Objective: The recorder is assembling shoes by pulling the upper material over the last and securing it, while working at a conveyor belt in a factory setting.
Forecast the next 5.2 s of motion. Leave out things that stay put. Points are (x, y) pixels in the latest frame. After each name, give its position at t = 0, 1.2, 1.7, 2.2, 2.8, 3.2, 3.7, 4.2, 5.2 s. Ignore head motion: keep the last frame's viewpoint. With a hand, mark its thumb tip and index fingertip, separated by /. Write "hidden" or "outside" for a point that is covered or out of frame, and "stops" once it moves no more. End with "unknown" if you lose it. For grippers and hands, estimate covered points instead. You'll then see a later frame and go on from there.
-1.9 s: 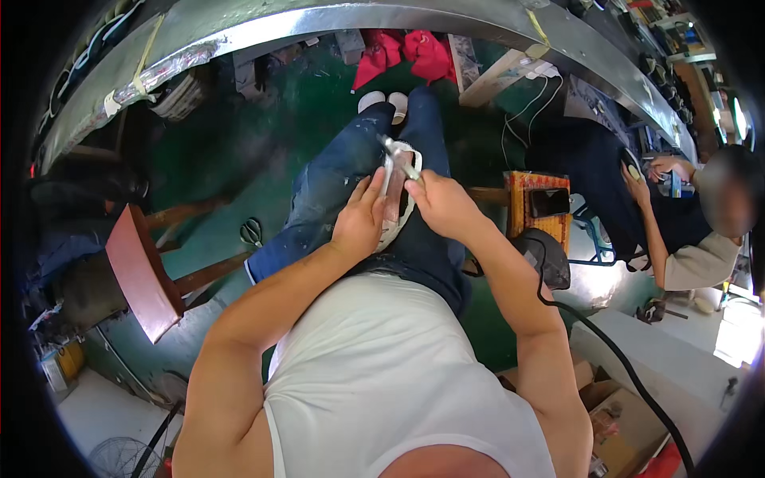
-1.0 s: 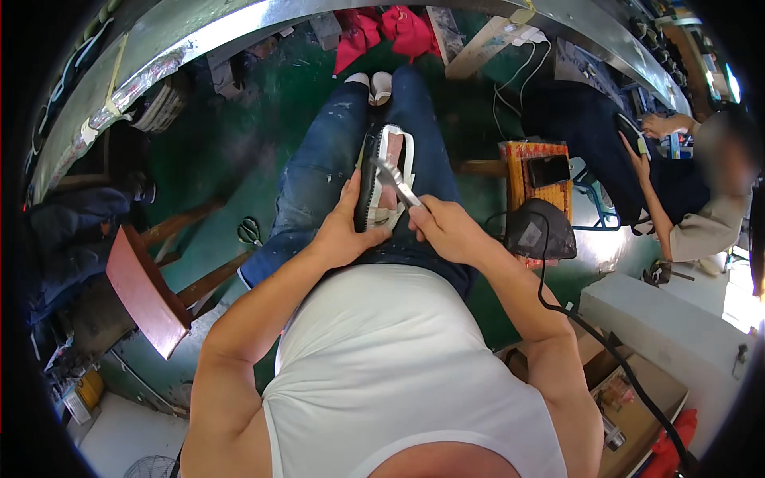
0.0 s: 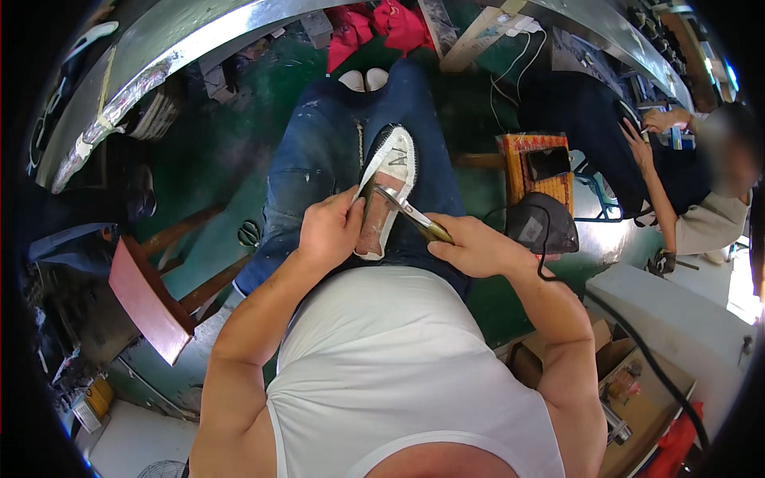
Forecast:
metal lasting pliers: (414, 215) (430, 195) (429, 185) (421, 183) (452, 187) (434, 153) (425, 181) (402, 227) (440, 182)
black loafer on a last: (384, 191) (387, 184) (387, 185) (384, 184) (394, 183) (394, 187) (391, 190) (391, 183) (312, 105)
left hand: (360, 204)/(357, 187) (389, 209)/(363, 157) (389, 203)/(360, 154) (385, 202)/(355, 154) (389, 202)/(363, 152) (392, 202)/(363, 153) (390, 204)/(359, 158) (374, 228)/(352, 177) (259, 93)/(328, 95)
right hand: (430, 244)/(429, 234) (453, 195)/(457, 176) (453, 202)/(450, 181) (447, 195)/(442, 176) (467, 213)/(475, 214) (447, 175)/(460, 180) (431, 202)/(447, 205) (414, 240)/(437, 235) (442, 187)/(430, 206)

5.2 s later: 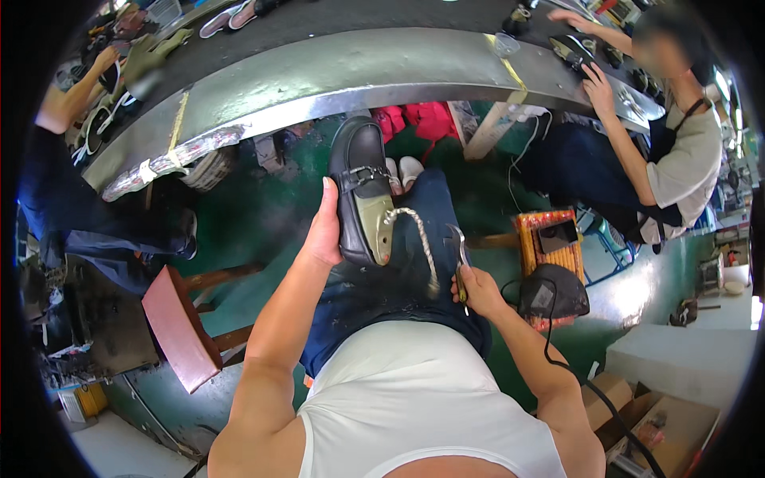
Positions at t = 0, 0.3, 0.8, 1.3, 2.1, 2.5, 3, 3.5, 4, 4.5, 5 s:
metal lasting pliers: (461, 261) (457, 260) (452, 256) (462, 233) (474, 226) (458, 222) (449, 250) (461, 245) (439, 240) (407, 257) (403, 252)
black loafer on a last: (363, 191) (325, 105) (356, 41) (381, 14) (382, 14) (382, 14) (382, 14) hidden hidden hidden hidden
black loafer on a last: (270, 6) (270, 6) (270, 6) (270, 6) outside (278, 8) (264, 120) (406, 259) (389, 261) (381, 266) (383, 265)
left hand: (322, 175)/(373, 183) (275, 103)/(321, 102) (356, 74)/(325, 39) (364, 32)/(361, 14) outside/(265, 2) (284, 2)/(276, 9) (261, 120)/(269, 113) (413, 238)/(389, 213) (395, 243)/(391, 202) (375, 238)/(372, 207) (373, 230)/(371, 210)
right hand: (463, 264)/(453, 281) (455, 263)/(452, 280) (450, 267)/(450, 283) (462, 244)/(460, 260) (469, 227)/(465, 240) (462, 231)/(455, 245) (449, 263)/(445, 280) (453, 266)/(452, 270) (435, 268)/(440, 269) (414, 283)/(404, 288) (406, 275)/(402, 286)

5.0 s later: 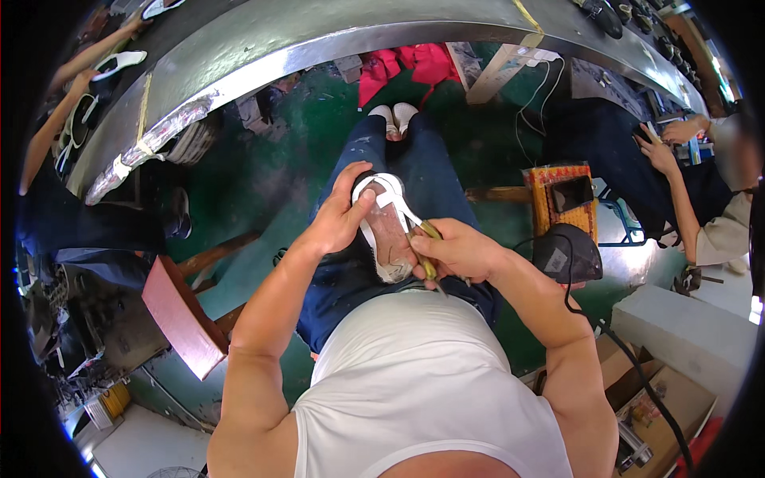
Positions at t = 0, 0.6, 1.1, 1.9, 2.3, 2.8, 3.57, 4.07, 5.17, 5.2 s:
metal lasting pliers: (406, 217) (402, 215) (422, 194) (440, 186) (465, 211) (433, 241) (435, 219) (450, 216) (429, 206) (429, 207)
black loafer on a last: (385, 227) (378, 229) (381, 225) (406, 224) (422, 223) (429, 225) (418, 219) stops
left hand: (370, 192)/(367, 168) (360, 207)/(366, 168) (371, 194)/(367, 161) (378, 227)/(397, 196) (411, 249)/(400, 206) (410, 265)/(397, 209) (388, 212)/(387, 201) (408, 223)/(404, 196) (409, 234)/(394, 197) (409, 234)/(390, 196)
right hand: (410, 245)/(406, 256) (428, 240)/(433, 232) (422, 234)/(429, 232) (433, 216)/(442, 206) (469, 241)/(474, 231) (472, 252)/(468, 234) (463, 240)/(463, 224) (477, 228)/(479, 223) (442, 217)/(454, 227) (441, 218)/(454, 229)

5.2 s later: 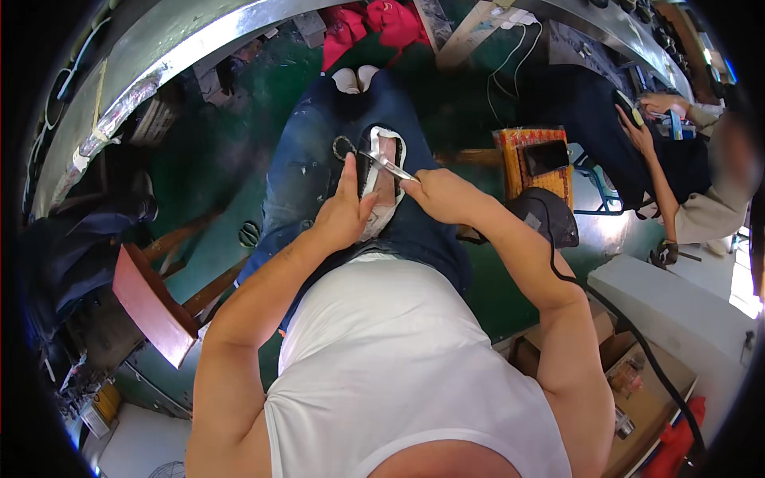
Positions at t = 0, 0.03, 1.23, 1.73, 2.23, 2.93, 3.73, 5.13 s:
metal lasting pliers: (391, 167) (391, 168) (448, 194) (411, 204) (415, 197) (406, 176) (407, 189) (406, 154)
black loafer on a last: (380, 182) (381, 182) (358, 175) (381, 184) (388, 181) (383, 184) stops
left hand: (371, 197)/(355, 158) (370, 197)/(350, 157) (377, 132)/(357, 108) (354, 184)/(354, 185) (370, 192)/(365, 193) (353, 158)/(369, 158) (373, 161)/(365, 149) (382, 165)/(364, 156)
right hand: (405, 178)/(419, 189) (404, 180)/(419, 191) (446, 214)/(442, 217) (421, 233)/(422, 236) (428, 228)/(428, 227) (430, 194)/(447, 194) (424, 211)/(412, 222) (417, 172)/(433, 182)

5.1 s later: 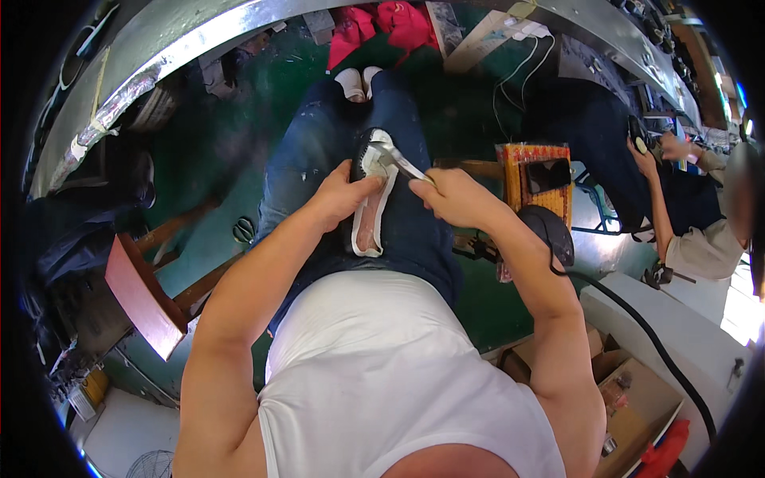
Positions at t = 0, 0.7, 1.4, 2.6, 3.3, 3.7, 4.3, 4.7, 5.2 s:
metal lasting pliers: (404, 165) (396, 221) (390, 204) (397, 136) (410, 131) (405, 126) (424, 131) (420, 117) (413, 110)
black loafer on a last: (373, 194) (375, 190) (374, 188) (358, 194) (260, 38) outside outside stops
left hand: (379, 175)/(361, 162) (361, 189)/(354, 165) (367, 213)/(344, 172) (320, 158)/(379, 172) outside/(281, 17) outside outside outside unknown
right hand: (414, 185)/(430, 195) (412, 239)/(429, 231) (405, 221)/(419, 216) (366, 165)/(386, 157) (388, 152)/(394, 153) (393, 154)/(399, 152) (415, 149)/(417, 149) (412, 129)/(410, 132) (404, 131)/(403, 134)

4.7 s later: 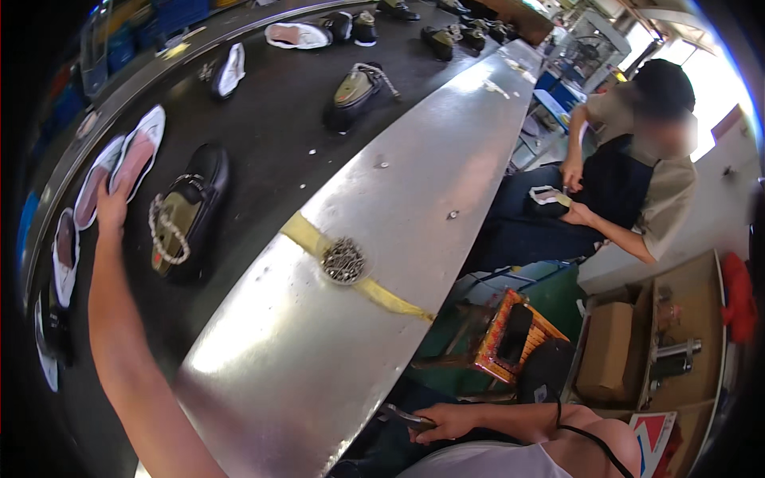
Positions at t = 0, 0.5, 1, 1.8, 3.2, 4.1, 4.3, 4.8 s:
metal lasting pliers: (408, 418) (396, 413) (448, 438) (440, 477) (465, 469) outside outside (442, 473)
black loafer on a last: (139, 152) (94, 369) outside outside outside outside (428, 476) (427, 475)
right hand: (416, 439)/(412, 433) (409, 437)/(406, 432) (455, 455)/(442, 448) outside (484, 477)/(479, 470) (494, 475)/(486, 469) outside/(471, 477) (466, 474)/(458, 466)

